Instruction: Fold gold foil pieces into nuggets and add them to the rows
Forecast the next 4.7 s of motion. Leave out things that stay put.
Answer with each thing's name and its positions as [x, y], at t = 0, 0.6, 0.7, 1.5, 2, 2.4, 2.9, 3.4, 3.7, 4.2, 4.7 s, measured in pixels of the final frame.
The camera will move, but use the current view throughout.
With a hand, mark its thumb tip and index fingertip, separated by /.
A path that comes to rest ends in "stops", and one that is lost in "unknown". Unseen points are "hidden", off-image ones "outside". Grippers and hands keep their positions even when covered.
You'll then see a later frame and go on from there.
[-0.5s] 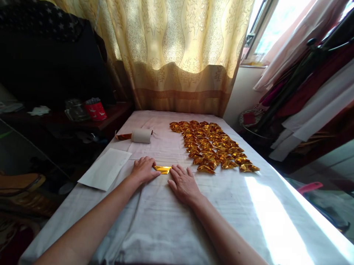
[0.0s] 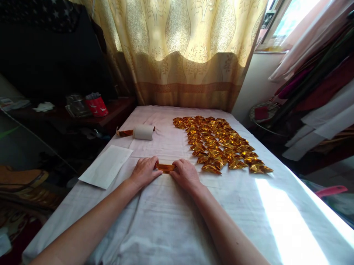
gold foil nugget: [165, 168] [165, 144] stops
left hand: [160, 171]/[158, 166] [160, 143]/[161, 146] [160, 142]/[161, 144] [159, 146]/[160, 143] [159, 145]/[159, 144] [158, 145]/[160, 144] [158, 145]/[160, 145] [158, 146]/[159, 146] [158, 145]/[159, 146] stops
right hand: [172, 171]/[172, 167] [171, 145]/[169, 145] [170, 145]/[169, 144] [171, 145]/[168, 143] [172, 144]/[170, 144] [172, 144]/[169, 144] [172, 144]/[169, 145] [171, 145]/[168, 145] [171, 144]/[168, 145] [171, 144]/[168, 145] [173, 144]/[172, 146]

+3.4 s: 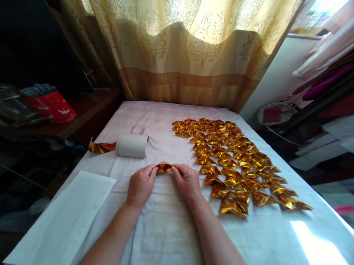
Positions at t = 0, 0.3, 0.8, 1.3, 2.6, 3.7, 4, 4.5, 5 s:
gold foil nugget: [164, 168] [164, 168] [164, 168] [166, 168] [181, 140] stops
gold foil sheet with white backing: hidden hidden hidden hidden hidden hidden [133, 147] [147, 146] [168, 173]
left hand: [155, 168]/[156, 167] [155, 169]/[156, 167] [155, 168]/[157, 167] [157, 167]/[158, 167] [124, 157]/[135, 167] [116, 157]/[131, 165] [116, 157]/[131, 165] [115, 158]/[129, 163] [158, 170]/[158, 158]
right hand: [174, 168]/[169, 168] [174, 168]/[169, 168] [174, 168]/[169, 168] [176, 167]/[175, 169] [157, 152]/[156, 144] [140, 152]/[141, 142] [141, 149]/[141, 145] [161, 149]/[158, 147] [184, 175]/[178, 170]

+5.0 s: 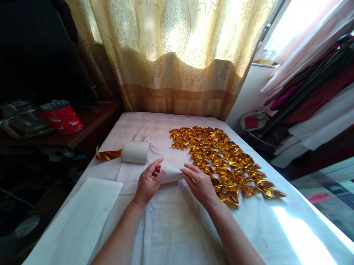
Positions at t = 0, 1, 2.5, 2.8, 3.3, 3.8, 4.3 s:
gold foil sheet with white backing: [171, 173] [169, 183] [171, 186] [171, 185] [171, 184] [171, 184] [170, 187]
left hand: [163, 170]/[161, 161] [159, 168]/[158, 177] [168, 180]/[166, 178] [167, 178]/[164, 178] [166, 176]/[163, 178] [165, 176]/[163, 178] [163, 178]/[163, 177]
right hand: [185, 174]/[179, 171] [181, 191]/[175, 188] [182, 181]/[180, 175] [180, 179]/[179, 177] [182, 176]/[181, 181] [182, 176]/[182, 182] [181, 177]/[181, 184]

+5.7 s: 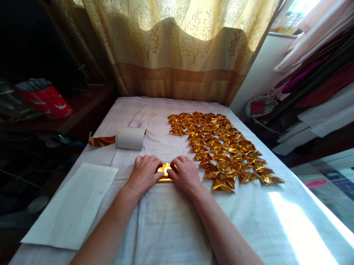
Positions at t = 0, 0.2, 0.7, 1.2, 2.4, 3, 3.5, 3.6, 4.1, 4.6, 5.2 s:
left hand: [162, 171]/[162, 169] [162, 173]/[162, 169] [161, 176]/[162, 170] [160, 177]/[162, 171] [153, 181]/[154, 172] [154, 184]/[162, 177] [158, 192]/[161, 176] [159, 193]/[163, 178] [164, 198]/[169, 184] [159, 183]/[159, 181] [154, 177]/[153, 179]
right hand: [170, 168]/[171, 168] [169, 172]/[171, 169] [168, 177]/[170, 170] [174, 180]/[170, 170] [178, 180]/[171, 171] [177, 180]/[171, 173] [179, 200]/[175, 182] [180, 199]/[177, 182] [179, 197]/[176, 182] [174, 181]/[172, 181] [178, 177]/[176, 178]

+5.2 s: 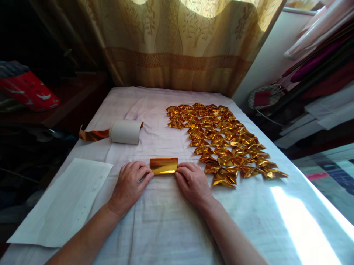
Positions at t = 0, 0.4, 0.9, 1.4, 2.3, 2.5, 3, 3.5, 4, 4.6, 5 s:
left hand: [151, 173]/[150, 175] [149, 173]/[148, 178] [150, 172]/[148, 178] [150, 173]/[148, 178] [171, 197]/[173, 178] [170, 196]/[173, 177] [159, 195]/[163, 179] [149, 194]/[154, 179] [150, 191]/[155, 178] stops
right hand: [177, 172]/[174, 173] [177, 171]/[177, 176] [177, 170]/[178, 175] [176, 171]/[179, 175] [177, 171]/[177, 173] [177, 171]/[177, 173] [177, 170]/[177, 173] [178, 171]/[177, 172] [157, 195]/[153, 176] [183, 179]/[179, 168] [178, 173]/[175, 167]

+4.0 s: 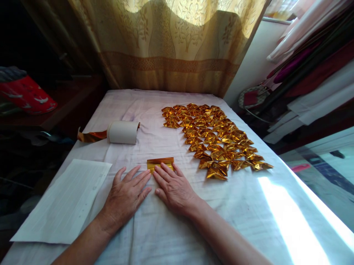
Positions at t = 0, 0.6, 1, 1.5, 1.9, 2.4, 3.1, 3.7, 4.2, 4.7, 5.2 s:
gold foil sheet with white backing: [160, 165] [161, 165] [160, 166] [162, 167] [155, 163] [150, 161] [157, 170] [158, 172] [157, 170] stops
left hand: [148, 186]/[153, 175] [148, 185]/[153, 176] [148, 186]/[152, 176] [149, 186]/[154, 176] [154, 191]/[153, 179] [145, 179]/[145, 187] [144, 182]/[148, 174] [148, 185]/[150, 183] [148, 180]/[146, 181] [147, 178]/[144, 172] [160, 193]/[163, 183]
right hand: [155, 190]/[151, 173] [179, 175]/[176, 164] [174, 169]/[171, 163] [174, 173]/[171, 164] [163, 184]/[154, 174] [160, 186]/[148, 177] [168, 178]/[160, 170] [165, 182]/[161, 180] [169, 175]/[168, 176] [168, 173]/[172, 177] [168, 173]/[172, 176]

